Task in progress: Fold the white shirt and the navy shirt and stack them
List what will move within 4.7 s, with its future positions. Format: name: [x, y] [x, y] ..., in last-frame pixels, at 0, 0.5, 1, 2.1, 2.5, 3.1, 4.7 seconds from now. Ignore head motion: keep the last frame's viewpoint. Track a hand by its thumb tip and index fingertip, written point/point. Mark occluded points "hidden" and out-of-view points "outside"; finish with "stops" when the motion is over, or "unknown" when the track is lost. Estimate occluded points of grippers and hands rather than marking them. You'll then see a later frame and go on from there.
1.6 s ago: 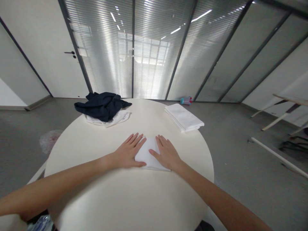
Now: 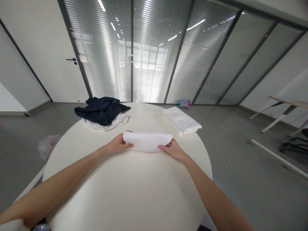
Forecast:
folded white shirt: [147, 141] [178, 110] [186, 117] [184, 116] stops
navy button-up shirt: [102, 110] [102, 110] [102, 110] [102, 110] [102, 110] [102, 110] [123, 142]
left hand: [134, 144]/[133, 136] [162, 107]/[156, 102] [174, 109]/[172, 107] [187, 129]/[186, 121] [184, 128]/[181, 117] [165, 134]/[166, 133] [119, 128]/[124, 128]
right hand: [159, 145]/[160, 139] [184, 114]/[188, 109] unknown

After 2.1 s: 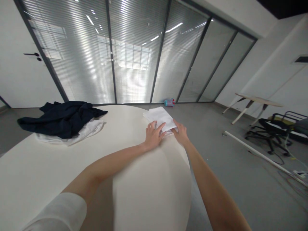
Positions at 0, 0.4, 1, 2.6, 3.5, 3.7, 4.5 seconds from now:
navy button-up shirt: [64, 119] [64, 119] [64, 119] [90, 158] [108, 145] [112, 149] [120, 165]
left hand: [166, 132]/[165, 123] [163, 131]/[160, 120] [142, 141]/[144, 139] [70, 147]/[81, 144] [4, 133]/[3, 133] outside [81, 155]/[87, 131]
right hand: [172, 128]/[172, 120] [173, 124]/[171, 120] [166, 124]/[167, 118] [108, 137]/[111, 127] [166, 118]/[163, 120] unknown

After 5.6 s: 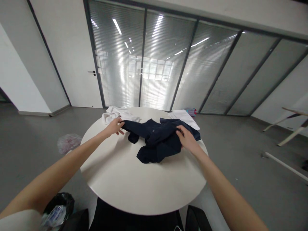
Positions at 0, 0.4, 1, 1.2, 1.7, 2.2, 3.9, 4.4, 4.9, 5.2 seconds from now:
navy button-up shirt: [160, 139] [153, 100] [146, 127] [144, 164] [145, 166] [143, 166] hidden hidden [143, 160] [143, 159]
left hand: [127, 123]/[123, 123] [100, 67]/[97, 65] [111, 75]/[109, 75] [124, 125]/[121, 124] [143, 130]/[144, 127] [148, 138]/[147, 130] [118, 117]/[115, 121] [127, 123]/[121, 112] [130, 121]/[130, 119] [136, 140]/[136, 136]
right hand: [176, 131]/[174, 131] [193, 70]/[192, 70] [184, 70]/[183, 76] [167, 123]/[167, 125] [149, 131]/[152, 127] [163, 149]/[166, 145] unknown

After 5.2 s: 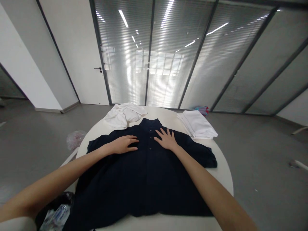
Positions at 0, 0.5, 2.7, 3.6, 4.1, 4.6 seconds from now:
navy button-up shirt: [147, 170] [147, 169] [153, 195] [150, 178] stops
left hand: [138, 148]/[140, 142] [66, 196]/[76, 195] [83, 193]/[85, 197] [144, 140]/[142, 131] [159, 148]/[160, 139] [162, 153]/[164, 144]
right hand: [155, 137]/[157, 131] [195, 173]/[209, 186] unknown

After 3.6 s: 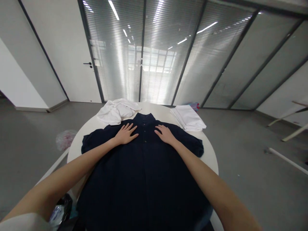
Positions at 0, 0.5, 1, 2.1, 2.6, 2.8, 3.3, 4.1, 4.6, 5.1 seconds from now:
left hand: [139, 135]/[137, 126] [154, 141]/[154, 133] [156, 146]/[158, 137] [170, 134]/[172, 126] [166, 136]/[172, 130] [169, 138]/[171, 128] [136, 129]/[137, 125] [102, 137]/[98, 124] [116, 129]/[121, 124] [119, 120]/[121, 120]
right hand: [155, 131]/[156, 127] [195, 143]/[201, 146] [198, 133]/[198, 131] [189, 152]/[184, 147] [190, 152]/[185, 150] [188, 149]/[182, 149] [165, 147]/[165, 139] [125, 142]/[123, 135] [134, 141]/[135, 135] [133, 142]/[132, 139]

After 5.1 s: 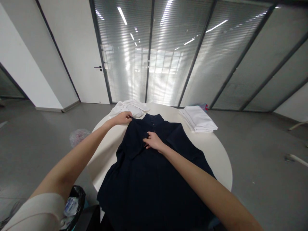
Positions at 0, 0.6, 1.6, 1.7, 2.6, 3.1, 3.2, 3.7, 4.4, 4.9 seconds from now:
navy button-up shirt: [155, 170] [155, 169] [154, 170] [154, 170] [153, 172] [155, 169] [154, 169] [157, 164] [157, 157] [157, 155]
left hand: [131, 119]/[132, 120] [127, 118]/[127, 117] [133, 129]/[128, 122] [133, 128]/[128, 121] [141, 137]/[141, 128] [148, 138]/[146, 128] [149, 138]/[147, 128] [151, 130]/[149, 123] [151, 114]/[151, 112] [152, 113]/[153, 111]
right hand: [144, 141]/[142, 138] [140, 136]/[142, 137] [143, 137]/[144, 139] [144, 138]/[144, 140] [137, 150]/[139, 137] [166, 132]/[170, 126] [166, 133]/[170, 128] unknown

